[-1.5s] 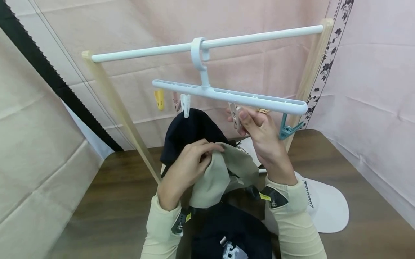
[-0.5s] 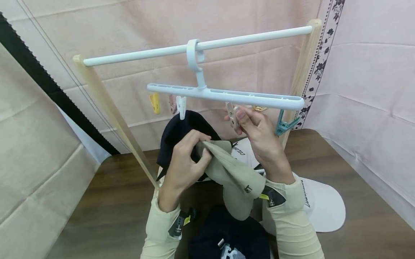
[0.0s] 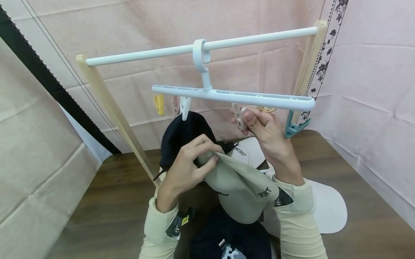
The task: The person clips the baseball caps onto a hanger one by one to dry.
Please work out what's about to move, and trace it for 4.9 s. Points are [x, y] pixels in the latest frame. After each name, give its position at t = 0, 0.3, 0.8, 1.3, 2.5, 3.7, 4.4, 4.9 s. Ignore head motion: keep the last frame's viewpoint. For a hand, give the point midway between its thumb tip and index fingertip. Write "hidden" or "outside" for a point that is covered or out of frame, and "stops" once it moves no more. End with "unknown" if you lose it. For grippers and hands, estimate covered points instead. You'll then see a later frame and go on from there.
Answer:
light blue clip hanger: [220, 95] [220, 96] [219, 96] [220, 95] [213, 96] [204, 100] stops
khaki baseball cap: [240, 187] [229, 184] [213, 180] [210, 176] [212, 170] [215, 165] [218, 167] [220, 167]
left hand: [219, 155] [212, 156] [207, 150] [212, 145] [209, 149] [211, 138] [212, 137] [210, 134]
right hand: [240, 116] [241, 120] [242, 120] [236, 112] [226, 116] [216, 114] stops

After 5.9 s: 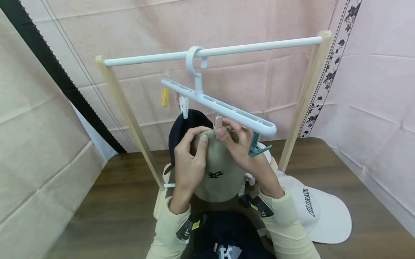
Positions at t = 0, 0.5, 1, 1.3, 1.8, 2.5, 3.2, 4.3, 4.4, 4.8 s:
light blue clip hanger: [207, 101] [199, 100] stops
khaki baseball cap: [219, 165] [210, 164] [212, 165] [211, 165] [213, 166] [215, 164] [208, 168] stops
navy cap with slanted white logo: [230, 237] [230, 237] [230, 237] [230, 237] [230, 237] [230, 237] [230, 237] [238, 244] [239, 242] [237, 231]
left hand: [207, 133] [200, 131] [200, 131] [200, 132] [201, 132] [201, 132] [205, 153] outside outside [224, 258]
right hand: [215, 124] [232, 121] [230, 130] [230, 130] [220, 136] [215, 134] stops

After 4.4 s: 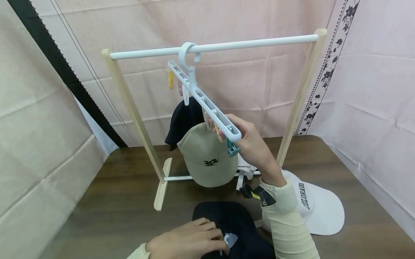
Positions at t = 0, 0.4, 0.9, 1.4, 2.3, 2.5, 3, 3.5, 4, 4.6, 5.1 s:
navy cap with slanted white logo: [235, 232] [234, 221] [233, 215] [230, 215] [231, 212] [232, 205] [236, 194] [222, 195] [212, 199] [213, 182] [211, 177]
left hand: [219, 257] [221, 246] [231, 258] [235, 255] [232, 247] [229, 233] [230, 209] [225, 181] [222, 174] [223, 156] [215, 145]

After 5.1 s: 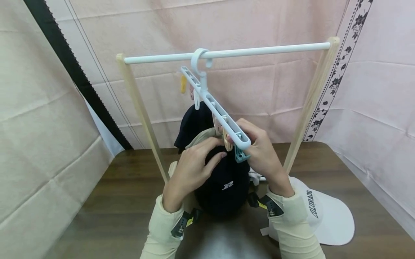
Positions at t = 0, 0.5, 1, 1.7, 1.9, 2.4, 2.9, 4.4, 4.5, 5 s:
navy cap with slanted white logo: [223, 182] [221, 180] [223, 180] [225, 179] [224, 180] [227, 182] [224, 186] [220, 194] [220, 195] [220, 198]
left hand: [225, 150] [220, 152] [222, 152] [222, 147] [221, 147] [222, 147] [218, 150] [202, 151] [201, 149] [191, 154]
right hand: [226, 136] [225, 136] [227, 135] [226, 134] [225, 135] [225, 134] [226, 135] [231, 127] [232, 125] [229, 125]

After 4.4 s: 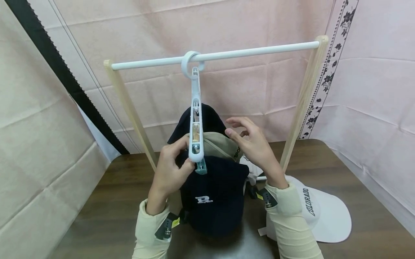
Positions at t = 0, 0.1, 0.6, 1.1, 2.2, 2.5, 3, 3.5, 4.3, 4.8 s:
light blue clip hanger: [196, 104] [195, 105] [194, 107] [194, 108] [196, 105] [196, 104] [206, 101] [211, 101] [206, 104] [207, 103]
navy cap with slanted white logo: [213, 194] [213, 195] [213, 198] [213, 197] [200, 182] [193, 178] [187, 176] [180, 165] [173, 141] [173, 141]
navy cap with white letter R: [209, 120] [209, 120] [209, 120] [209, 120] [215, 129] [216, 132] [224, 141] [227, 147] [217, 153] [215, 157]
left hand: [195, 152] [193, 150] [183, 155] [184, 157] [176, 141] [172, 131] [167, 131] [171, 129] [198, 138] [205, 146]
right hand: [224, 126] [224, 125] [222, 125] [222, 127] [234, 151] [234, 156] [231, 167] [222, 176] [203, 182] [213, 180]

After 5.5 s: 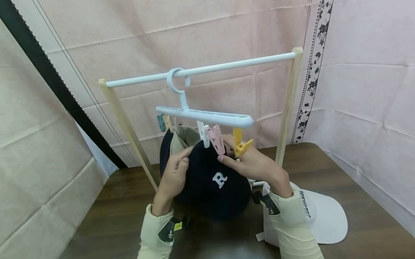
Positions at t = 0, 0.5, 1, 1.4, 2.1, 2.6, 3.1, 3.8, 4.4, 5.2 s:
light blue clip hanger: [193, 114] [192, 115] [191, 115] [190, 116] [185, 119] [183, 120] [181, 121] [183, 117] stops
navy cap with white letter R: [213, 181] [214, 187] [215, 188] [213, 188] [207, 189] [202, 186] [198, 173] stops
white COLORADO cap: [310, 212] [310, 212] [310, 212] [310, 212] [310, 212] [310, 212] [310, 212] [277, 211] [282, 207] [267, 209]
left hand: [193, 160] [184, 158] [178, 145] [189, 146] [190, 144] [187, 142] [184, 141] [185, 138] stops
right hand: [216, 148] [224, 160] [226, 165] [216, 168] [209, 168] [211, 163] [224, 163] [254, 186] [264, 185] [258, 179]

